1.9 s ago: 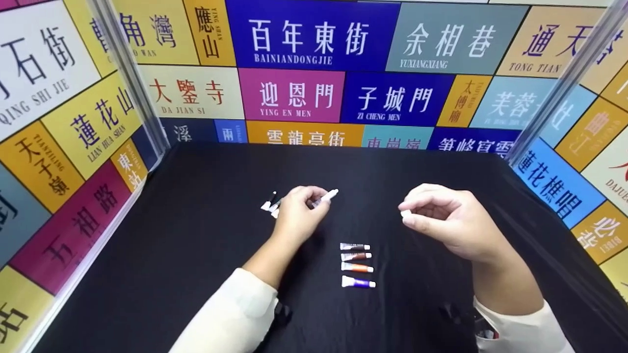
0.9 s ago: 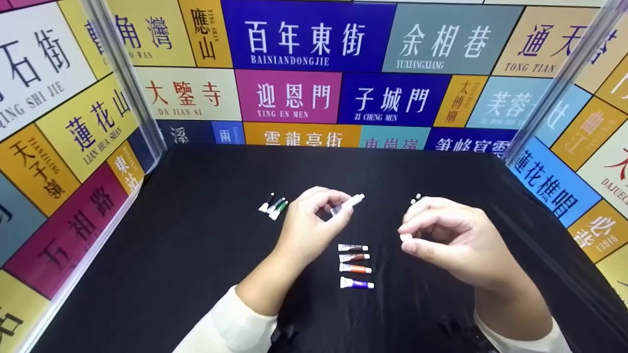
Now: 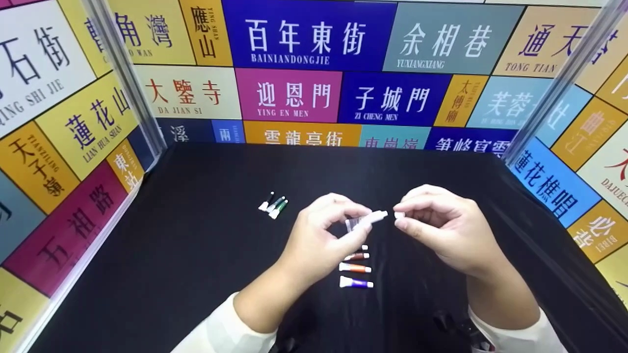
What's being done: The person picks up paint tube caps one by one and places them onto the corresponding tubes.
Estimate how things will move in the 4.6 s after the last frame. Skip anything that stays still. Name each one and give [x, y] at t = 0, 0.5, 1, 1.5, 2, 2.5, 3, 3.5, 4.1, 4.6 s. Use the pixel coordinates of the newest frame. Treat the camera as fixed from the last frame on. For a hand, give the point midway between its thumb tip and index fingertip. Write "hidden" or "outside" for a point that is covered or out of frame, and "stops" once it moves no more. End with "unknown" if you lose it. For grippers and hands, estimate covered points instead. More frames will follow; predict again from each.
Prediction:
small white cap: [399, 215] [392, 217] [389, 220] [389, 220] [388, 215] [387, 219] [387, 214] [388, 216] [386, 214] [385, 209]
right hand: [403, 214] [397, 214] [394, 218] [396, 211] [397, 216] [392, 215] [394, 213] [392, 214] [389, 212] [391, 207]

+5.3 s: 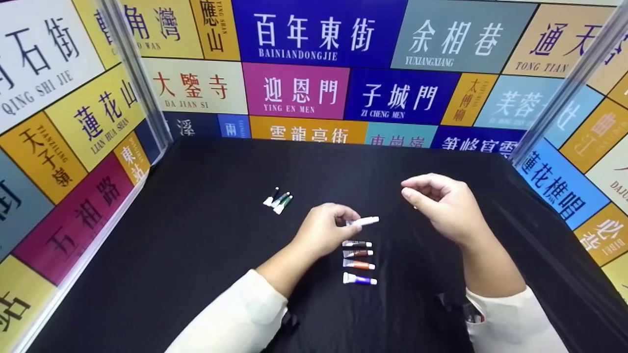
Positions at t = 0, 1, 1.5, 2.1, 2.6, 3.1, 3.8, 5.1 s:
white paint tube: [361, 222] [354, 231] stops
small white cap: [376, 219] [365, 229] [364, 235] stops
small white cap: hidden [423, 194] [423, 194] [422, 194] [421, 191] [414, 184] [403, 187] [392, 203]
left hand: [366, 220] [356, 228] [356, 229] [355, 228] [354, 226] [335, 211] [299, 197] [290, 200]
right hand: [410, 185] [426, 173] [428, 177] [425, 189] [424, 187] [416, 181] [406, 183] [395, 200]

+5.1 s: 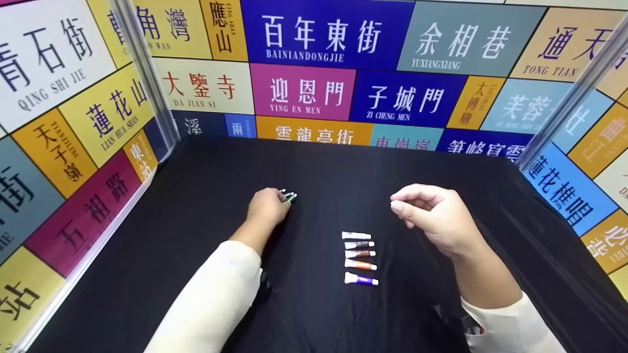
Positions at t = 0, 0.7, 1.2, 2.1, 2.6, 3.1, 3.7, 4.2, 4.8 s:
green paint tube: [290, 199] [302, 189] [327, 186] [349, 191] [360, 200] [366, 206] [367, 207] stops
small white cap: [394, 204] [392, 213] [391, 219] [401, 204] [402, 197] [396, 200] [390, 204] [388, 206] [387, 209]
left hand: [294, 200] [307, 189] [333, 187] [356, 192] [365, 199] [371, 203] [374, 204] stops
right hand: [398, 201] [396, 211] [397, 218] [404, 204] [406, 198] [401, 201] [396, 204] stops

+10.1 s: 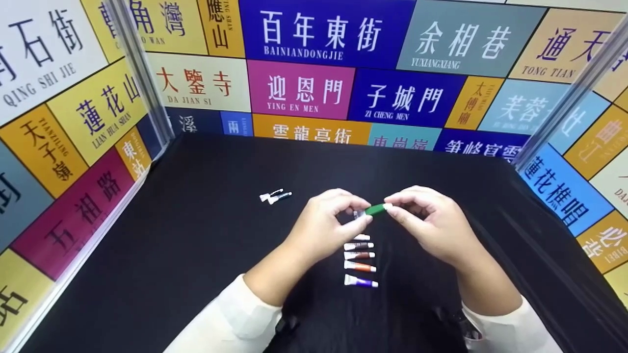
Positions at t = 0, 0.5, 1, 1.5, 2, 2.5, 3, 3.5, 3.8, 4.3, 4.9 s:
green paint tube: [371, 210] [364, 215] [358, 220] [355, 225] stops
small white cap: [388, 206] [379, 211] [370, 219] [366, 224] stops
small white cap: hidden hidden [420, 202] [420, 202] [420, 202] [420, 202] [421, 202] [424, 197] [422, 195] [417, 194] [409, 196]
left hand: [374, 209] [367, 212] [360, 218] [357, 222] [357, 224] [357, 225] [357, 222] [347, 212] [337, 204] [308, 188] [289, 189]
right hand: [394, 203] [412, 185] [420, 178] [425, 181] [427, 188] [423, 195] [424, 199] [425, 193] [425, 189] [419, 188] [411, 191]

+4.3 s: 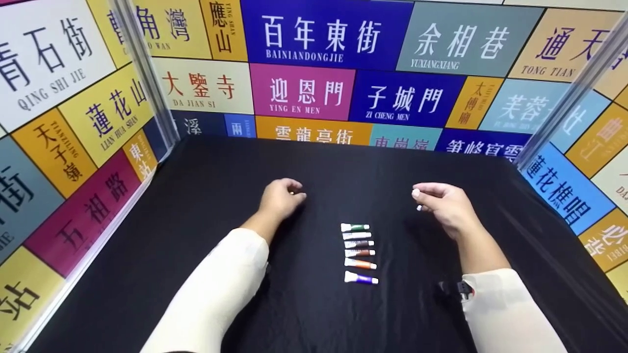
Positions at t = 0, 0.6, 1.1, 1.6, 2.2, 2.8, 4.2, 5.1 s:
dark teal paint tube: [284, 196] [287, 194] [285, 195] [284, 194] [279, 186] [291, 182] [323, 184] [348, 189]
small white cap: [416, 192] [408, 195] [405, 196] [405, 196] [399, 196] [393, 201] [387, 213] [388, 222]
left hand: [309, 187] [291, 189] [290, 194] [288, 192] [283, 184] [298, 180] [330, 182] [352, 186]
right hand: [418, 187] [411, 190] [407, 191] [407, 191] [402, 191] [396, 197] [390, 211] [393, 222]

